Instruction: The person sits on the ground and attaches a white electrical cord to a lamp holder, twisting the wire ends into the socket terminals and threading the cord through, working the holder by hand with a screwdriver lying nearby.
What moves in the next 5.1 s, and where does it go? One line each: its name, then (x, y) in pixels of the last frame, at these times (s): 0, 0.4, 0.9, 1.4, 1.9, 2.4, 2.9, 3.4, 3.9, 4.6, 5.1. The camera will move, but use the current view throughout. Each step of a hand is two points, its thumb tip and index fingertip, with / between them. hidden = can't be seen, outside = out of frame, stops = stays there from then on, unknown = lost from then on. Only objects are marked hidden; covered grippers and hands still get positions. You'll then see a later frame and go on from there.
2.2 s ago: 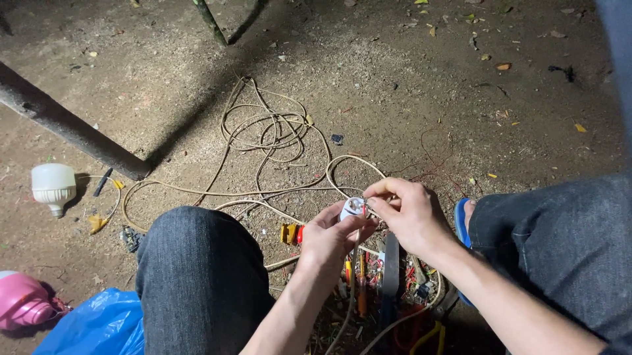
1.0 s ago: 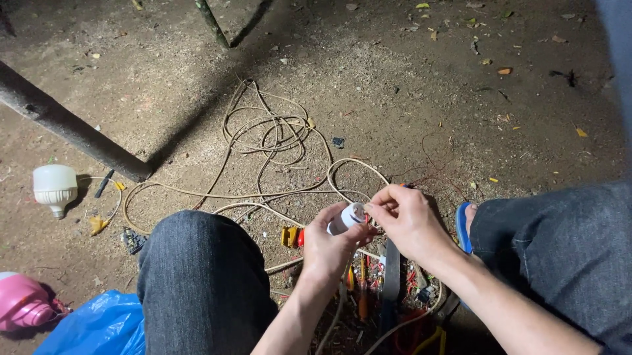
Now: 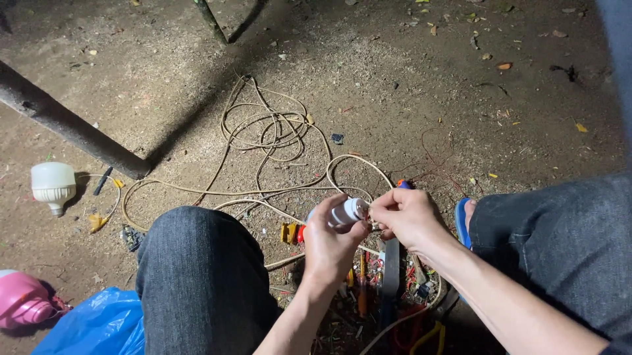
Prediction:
long white electrical cord: (370, 227) (341, 282) (343, 282) (348, 279) (343, 280) (344, 280) (344, 281) (345, 283) (350, 279) (355, 275) (355, 274)
left hand: (364, 227)/(344, 196) (367, 226)/(343, 199) (368, 222)/(345, 201) (369, 221)/(346, 203) (369, 223)/(347, 203) (371, 225)/(350, 202) (372, 226)/(351, 203) (372, 226)/(350, 204) (372, 227)/(348, 205) (372, 225)/(350, 208) (365, 224)/(354, 205)
right hand: (371, 213)/(374, 209) (380, 210)/(373, 207) (378, 209)/(373, 205) (377, 209)/(374, 208) (374, 207)/(372, 221) (376, 205)/(381, 224) (379, 211)/(381, 224) (375, 204)/(377, 222) (378, 204)/(379, 224) (378, 200)/(378, 222) (379, 198)/(381, 223)

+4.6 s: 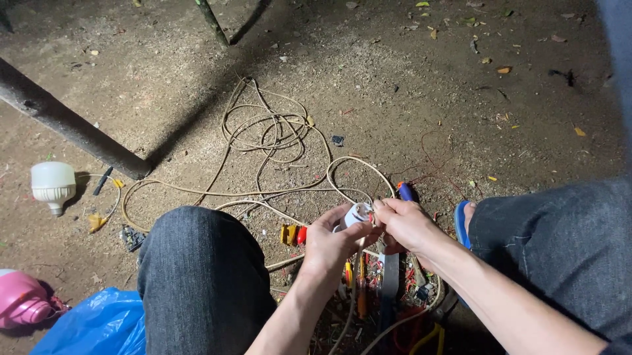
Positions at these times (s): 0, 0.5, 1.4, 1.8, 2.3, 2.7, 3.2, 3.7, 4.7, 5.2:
long white electrical cord: (354, 276) (354, 275) (354, 277) (355, 276) (354, 274) (353, 275) (346, 281) (376, 230) stops
left hand: (372, 226)/(350, 209) (365, 225)/(354, 207) (366, 227)/(354, 208) (360, 222)/(352, 206) (371, 224)/(351, 210) (370, 223)/(349, 208) (371, 227)/(348, 206) (367, 241)/(355, 205) stops
right hand: (378, 201)/(378, 223) (379, 200)/(381, 225) (380, 202)/(383, 223) (379, 204)/(380, 215) (375, 211)/(374, 202) (378, 213)/(377, 207) (380, 215)/(378, 214) (386, 222)/(388, 227) (384, 224)/(385, 231) (380, 221)/(382, 226)

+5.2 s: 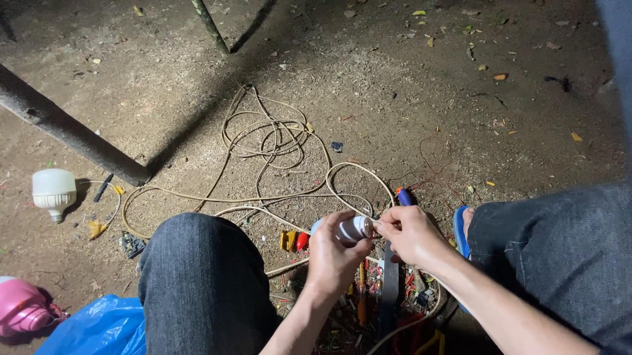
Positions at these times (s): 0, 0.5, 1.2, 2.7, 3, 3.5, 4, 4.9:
white lamp holder with bulb: (349, 229) (352, 227) (353, 229) (353, 235) (354, 234) (355, 227) (348, 213) (353, 215)
long white electrical cord: (375, 234) (336, 301) (336, 303) (341, 301) (345, 301) (351, 287) (347, 274) (351, 276)
left hand: (367, 247)/(351, 215) (370, 244)/(351, 213) (369, 247)/(350, 215) (371, 250)/(357, 221) (371, 247)/(358, 222) (369, 238)/(354, 214) (356, 224)/(340, 206) (369, 226)/(344, 208)
right hand: (379, 227)/(381, 232) (380, 227)/(379, 227) (380, 228)/(378, 227) (377, 222)/(376, 236) (376, 221)/(376, 239) (377, 214)/(376, 232) (376, 204)/(373, 199) (373, 209)/(375, 202)

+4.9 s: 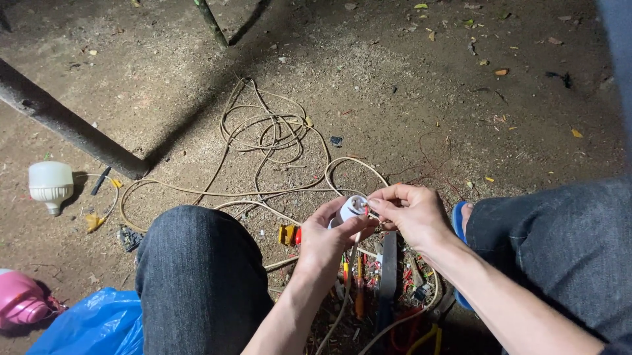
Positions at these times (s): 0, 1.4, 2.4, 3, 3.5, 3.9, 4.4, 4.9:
white lamp holder with bulb: (353, 209) (348, 214) (348, 218) (349, 219) (351, 220) (351, 221) (354, 222) (353, 203)
long white electrical cord: (351, 270) (338, 281) (341, 284) (338, 289) (335, 294) (335, 296) (344, 291) (353, 265)
left hand: (369, 220)/(344, 202) (367, 224)/(347, 201) (370, 225)/(346, 204) (369, 232)/(348, 204) (371, 236)/(349, 206) (369, 237)/(349, 206) (372, 233)/(353, 208) (357, 213)/(355, 194)
right hand: (373, 203)/(375, 196) (375, 210)/(372, 212) (377, 210)/(375, 209) (374, 213)/(375, 213) (373, 216)/(375, 222) (374, 213)/(376, 226) (375, 207)/(376, 227) (383, 186)/(376, 208)

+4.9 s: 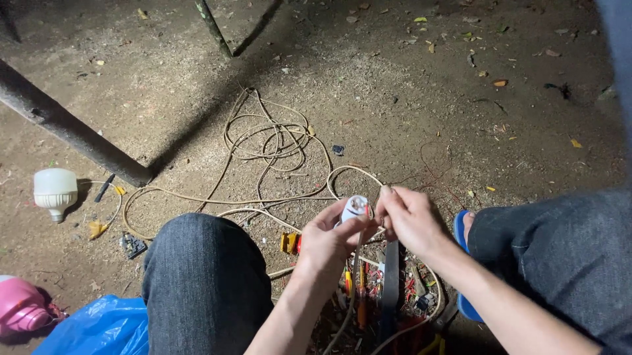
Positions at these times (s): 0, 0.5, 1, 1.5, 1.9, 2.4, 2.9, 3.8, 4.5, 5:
white lamp holder with bulb: (354, 210) (346, 200) (351, 210) (348, 214) (353, 220) (354, 226) (351, 225) (352, 223) (355, 226) (345, 221)
long white electrical cord: (354, 272) (348, 262) (350, 271) (340, 286) (348, 282) (341, 292) (339, 292) (334, 298) (348, 286) (374, 232)
left hand: (358, 220)/(357, 201) (357, 206)/(343, 193) (364, 217)/(347, 202) (368, 225)/(344, 204) (375, 232)/(352, 212) (378, 237)/(353, 215) (377, 238)/(354, 212) (373, 237)/(352, 211) (376, 237)/(353, 217) (368, 241)/(356, 205)
right hand: (385, 194)/(378, 215) (373, 197)/(369, 188) (369, 204)/(364, 195) (372, 210)/(368, 209) (377, 211)/(375, 219) (384, 219)/(378, 235) (382, 220)/(381, 242) (380, 221)/(384, 242) (381, 217)/(376, 236) (379, 222)/(380, 238)

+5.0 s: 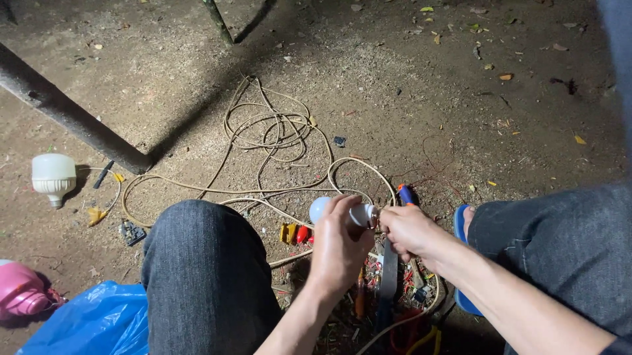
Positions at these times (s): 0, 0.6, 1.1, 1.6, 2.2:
white lamp holder with bulb: (348, 214) (356, 218) (350, 216) (325, 220) (322, 235)
long white electrical cord: (376, 225) (352, 277) (341, 284) (334, 279) (333, 285)
left hand: (370, 234)/(358, 198) (378, 227)/(353, 210) (373, 226)/(348, 204) (344, 225)/(319, 213) (342, 236)/(319, 230)
right hand: (381, 216)/(382, 232) (379, 214)/(373, 213) (376, 213)/(374, 212) (436, 235)/(436, 242) (366, 280)/(359, 277)

